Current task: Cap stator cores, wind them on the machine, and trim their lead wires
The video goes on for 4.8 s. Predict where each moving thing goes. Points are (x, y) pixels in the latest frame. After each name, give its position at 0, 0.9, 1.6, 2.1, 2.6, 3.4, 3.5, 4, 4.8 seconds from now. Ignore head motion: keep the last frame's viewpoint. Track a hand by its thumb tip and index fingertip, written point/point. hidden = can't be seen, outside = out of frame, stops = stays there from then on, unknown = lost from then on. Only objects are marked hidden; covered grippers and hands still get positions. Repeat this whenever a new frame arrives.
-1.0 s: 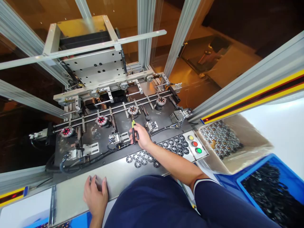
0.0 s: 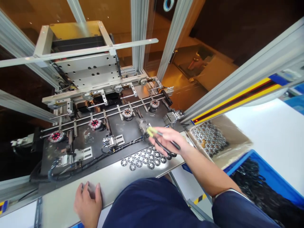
green-handled wire cutters: (158, 138) hidden (105, 180) (102, 184) stops
red wound stator: (57, 136) (57, 136) (57, 136) (57, 136) (57, 138) (61, 136) (61, 136) (62, 135) (76, 201)
red wound stator: (95, 124) (95, 124) (95, 124) (95, 124) (95, 124) (89, 126) (89, 137) (112, 184) (95, 187)
left hand: (98, 184)/(89, 180) (99, 183)/(89, 180) (108, 186)/(113, 190) (89, 196)/(90, 193) (58, 143)/(55, 137) (62, 139)/(61, 133) (62, 138)/(61, 133) (61, 139)/(60, 134) (82, 199)/(81, 198)

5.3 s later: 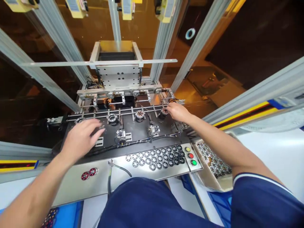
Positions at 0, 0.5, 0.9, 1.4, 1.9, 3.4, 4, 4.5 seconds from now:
copper wound stator: (140, 114) (141, 114) (141, 114) (140, 111) (125, 131) (85, 185) stops
copper wound stator: (166, 110) (165, 111) (165, 111) (165, 111) (166, 111) (93, 181) stops
black capped stator core: (135, 163) (135, 163) (135, 163) (135, 163) (135, 163) (135, 163) (120, 176) (94, 189)
left hand: (102, 133)/(103, 128) (139, 118)/(140, 113) (140, 118)/(141, 114) (142, 116)/(141, 114) (125, 139)/(116, 125) (81, 198)/(67, 194) (109, 182)/(111, 171) (82, 195)/(92, 181)
right hand: (168, 112)/(166, 112) (166, 113)/(166, 110) (166, 114)/(164, 111) (165, 113)/(164, 111) (164, 114)/(164, 112) (139, 168)/(137, 165) (120, 183)/(117, 177) (94, 195)/(92, 190)

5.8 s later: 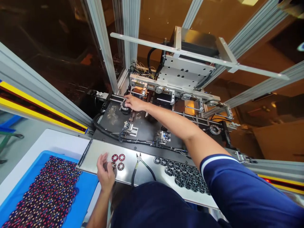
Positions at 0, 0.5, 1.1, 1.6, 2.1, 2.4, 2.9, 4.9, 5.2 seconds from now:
black capped stator core: (157, 160) (157, 160) (157, 160) (157, 160) (157, 163) (155, 166) (152, 187) (153, 113) (154, 113)
left hand: (109, 161)/(102, 154) (112, 160)/(104, 154) (112, 160)/(104, 153) (111, 161)/(103, 153) (131, 172)/(121, 159) (147, 179)/(141, 167) (150, 192)/(148, 176) (114, 161)/(104, 153) (121, 174)/(117, 163)
right hand: (126, 105)/(126, 108) (122, 107)/(124, 106) (130, 107)/(124, 105) (142, 119)/(131, 113) (158, 170)/(156, 165) (155, 173)/(155, 169) (161, 196)/(160, 192) (154, 114)/(154, 114) (164, 119)/(154, 116)

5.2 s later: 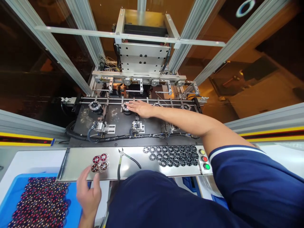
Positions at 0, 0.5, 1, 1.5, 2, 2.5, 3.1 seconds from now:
black capped stator core: (152, 158) (153, 158) (147, 166) (147, 176) (159, 106) (156, 107) (157, 107)
black capped stator core: (146, 150) (146, 150) (146, 150) (146, 150) (146, 150) (142, 153) (136, 153)
left hand: (99, 174)/(93, 165) (152, 167)/(152, 161) (145, 168)/(141, 163) (147, 178)/(144, 168) (148, 156)/(149, 150) (148, 154)/(145, 152) (141, 154)/(138, 149)
right hand: (137, 110)/(126, 109) (134, 108)/(127, 106) (153, 175)/(145, 163) (158, 178)/(152, 180) (161, 108)/(159, 111) (158, 107)/(157, 110) (159, 108)/(156, 107)

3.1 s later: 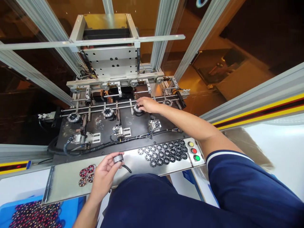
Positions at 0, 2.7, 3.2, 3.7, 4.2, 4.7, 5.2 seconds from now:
black capped stator core: (118, 159) (167, 103) stops
right hand: (140, 109)/(137, 108) (169, 104)/(168, 104) (177, 112)/(167, 104) (175, 113)/(169, 102) (193, 168)/(199, 159) (191, 163)/(196, 156) (189, 154)/(191, 147)

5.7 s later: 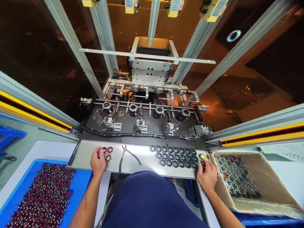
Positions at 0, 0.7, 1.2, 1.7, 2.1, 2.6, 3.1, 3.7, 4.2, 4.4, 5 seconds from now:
left hand: (103, 149)/(101, 147) (102, 150)/(101, 147) (102, 149)/(100, 146) (103, 149)/(100, 147) (103, 148)/(100, 147) (103, 148)/(100, 147) (103, 149)/(100, 147) (103, 149)/(100, 147) (99, 148)/(99, 147) (83, 149)/(92, 149) (90, 154)/(93, 151)

